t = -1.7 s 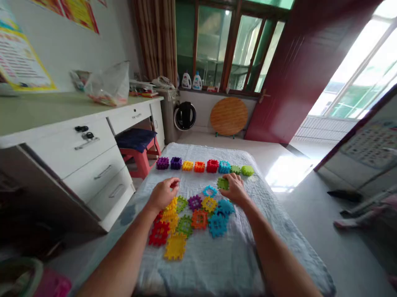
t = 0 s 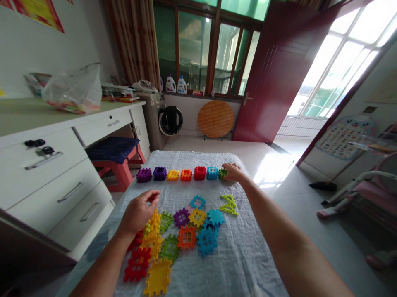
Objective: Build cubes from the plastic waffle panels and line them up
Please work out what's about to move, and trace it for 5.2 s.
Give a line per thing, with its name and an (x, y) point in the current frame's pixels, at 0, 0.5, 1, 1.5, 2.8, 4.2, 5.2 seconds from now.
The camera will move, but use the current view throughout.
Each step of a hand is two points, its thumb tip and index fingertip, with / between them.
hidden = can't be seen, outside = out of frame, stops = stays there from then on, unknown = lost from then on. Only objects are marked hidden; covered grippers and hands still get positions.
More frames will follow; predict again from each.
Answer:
lime triangular waffle panel: (229, 209) (229, 206) (228, 199) (233, 202) stops
blue round-hole waffle panel: (198, 202) (198, 202) (198, 202) (198, 202) (198, 202) (198, 202) (206, 205)
blue solid waffle panel: (215, 217) (215, 217) (215, 217) hidden hidden (222, 206) hidden
blue window waffle panel: (208, 238) (208, 238) (208, 238) (208, 238) (212, 218) (222, 204) hidden
left hand: (159, 199)/(160, 194) (159, 205)/(158, 200) (162, 214)/(161, 209) (159, 201)/(159, 195) (156, 200)/(157, 197) stops
right hand: (225, 178)/(222, 167) (229, 214)/(224, 197) (230, 204)/(226, 192) (206, 210)/(197, 206) (209, 230)/(210, 212) (222, 213)/(220, 199) (209, 211)/(206, 209)

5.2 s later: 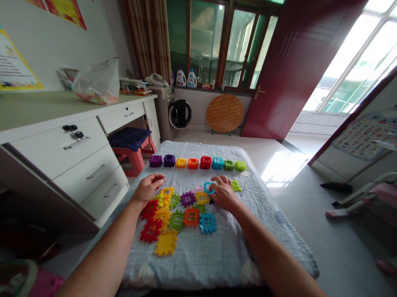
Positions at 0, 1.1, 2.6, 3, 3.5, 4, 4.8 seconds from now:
blue round-hole waffle panel: (209, 187) (242, 184) (227, 191) (227, 190) (225, 191) (225, 191) (219, 158)
blue solid waffle panel: hidden (226, 195) (226, 194) (226, 193) (225, 193) (225, 193) (220, 161)
blue window waffle panel: hidden (226, 193) (226, 192) (226, 192) (225, 192) (225, 192) (220, 159)
right hand: (212, 194)/(209, 193) (240, 187)/(241, 180) (225, 199)/(223, 186) (226, 198)/(222, 185) (225, 199)/(221, 182) (225, 199)/(221, 180) (220, 164)/(218, 152)

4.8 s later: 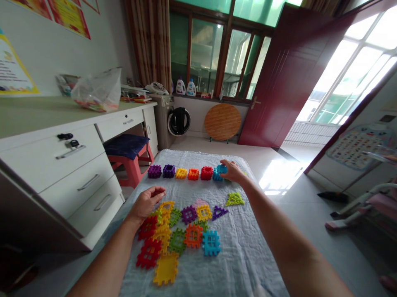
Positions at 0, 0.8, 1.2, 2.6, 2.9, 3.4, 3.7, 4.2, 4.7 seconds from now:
lime triangular waffle panel: (233, 200) (233, 200) (233, 200) (229, 201) (231, 199) (235, 199) (238, 196) (241, 201) (241, 199)
right hand: (222, 175)/(219, 163) (220, 178)/(215, 162) (221, 177)/(216, 161) (236, 200)/(233, 198) (238, 198)/(235, 203) (238, 200)/(234, 192) (242, 197)/(239, 193) (248, 199)/(244, 196) (243, 205)/(240, 197)

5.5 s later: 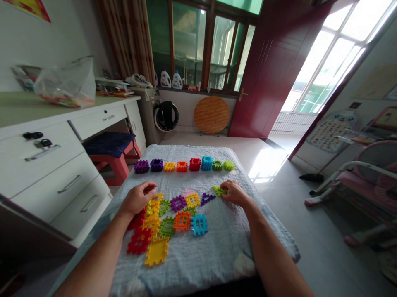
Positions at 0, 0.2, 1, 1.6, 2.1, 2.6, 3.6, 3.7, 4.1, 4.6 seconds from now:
lime triangular waffle panel: (221, 191) (222, 187) (227, 164) stops
lime triangular waffle panel: (218, 191) (220, 187) (227, 166) hidden hidden hidden hidden hidden hidden hidden
orange window waffle panel: (182, 220) (182, 220) (182, 220) (182, 220) (182, 220) (196, 206) (210, 197) (212, 196) (218, 192) (218, 192)
yellow window waffle panel: (193, 200) (193, 200) (193, 200) (193, 200) (194, 195) (196, 190) stops
green square waffle panel: (191, 211) (191, 211) (191, 211) (191, 211) (191, 211) (191, 211) (191, 211) (191, 211) (191, 214) (198, 200)
red square waffle panel: (140, 240) (140, 240) (140, 240) (140, 240) (140, 240) (140, 240) (140, 240) (140, 240) (145, 227) (156, 211)
red square waffle panel: (137, 220) (137, 220) (137, 220) (137, 220) (137, 220) (137, 220) (137, 220) (142, 211) (141, 220) (152, 204)
yellow window waffle panel: (153, 209) (153, 209) (153, 209) (153, 209) (153, 209) (153, 209) (153, 209) (153, 209) (153, 210) (165, 205)
left hand: (157, 190)/(156, 188) (157, 190)/(156, 188) (156, 189)/(156, 187) (158, 191)/(158, 189) (158, 191)/(158, 189) (155, 190)/(157, 188) (160, 199)/(158, 188) (156, 217)/(158, 193) (148, 239)/(155, 203) (159, 208)/(162, 193)
right hand: (224, 195)/(221, 191) (226, 191)/(224, 188) (230, 164)/(232, 164) (199, 206)/(187, 199) (189, 222)/(185, 202) (197, 210)/(195, 207) (200, 227)/(193, 200) (203, 218)/(198, 200) (191, 226)/(187, 210) (200, 191)/(196, 190)

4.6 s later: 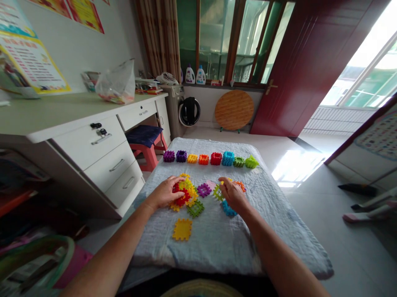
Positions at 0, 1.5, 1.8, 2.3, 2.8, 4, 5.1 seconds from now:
green square waffle panel: (218, 192) (220, 190) (220, 190) (219, 192) (233, 183) (231, 184) (240, 158)
green square waffle panel: (195, 209) (219, 193) (219, 192) (218, 194) (233, 184) (231, 186) (240, 159)
red square waffle panel: (181, 196) hidden hidden (169, 186) hidden (176, 189) (176, 188)
yellow window waffle panel: (189, 191) (195, 191) (196, 191) (197, 191) (191, 187) (186, 184) (186, 184)
left hand: (184, 193)/(187, 181) (195, 200)/(199, 185) (194, 199)/(197, 185) (195, 199)/(199, 185) (193, 192)/(194, 181) (173, 178)/(170, 171) (176, 179)/(174, 174)
right hand: (222, 184)/(218, 183) (226, 185)/(223, 186) (218, 193)/(221, 187) (216, 197)/(219, 189) (231, 187)/(234, 179) (228, 190)/(232, 179) (241, 163)/(237, 155)

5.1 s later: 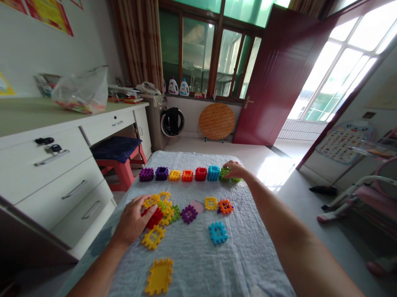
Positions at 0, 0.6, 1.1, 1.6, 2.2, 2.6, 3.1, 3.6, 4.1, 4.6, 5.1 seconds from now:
green square waffle panel: (176, 214) (176, 214) (176, 214) (176, 216) (193, 202) (195, 200) (226, 171) stops
purple square waffle panel: (189, 214) (189, 214) (189, 214) (187, 216) (199, 223) (199, 223) (199, 223) (199, 223) (199, 223) (199, 223) (193, 221)
red square waffle panel: (153, 216) (151, 215) (155, 218) (152, 214) (154, 217) (154, 217) (154, 215) (154, 216) (153, 216) (155, 216) (148, 210)
left hand: (154, 205)/(151, 197) (159, 210)/(154, 197) (166, 222)/(165, 204) (159, 216)/(162, 206) (163, 218)/(162, 205) (165, 222)/(163, 204) (164, 218)/(163, 204) (162, 217)/(162, 204) (161, 216)/(161, 204) (164, 223)/(165, 206) (155, 212)/(156, 202)
right hand: (226, 177)/(223, 169) (226, 178)/(223, 166) (190, 226)/(185, 208) (179, 222)/(179, 216) (191, 205)/(194, 193) (196, 206)/(192, 190) (232, 175)/(224, 163) (227, 180)/(221, 163) (227, 178)/(221, 164) (207, 209)/(201, 194) (190, 224)/(187, 223)

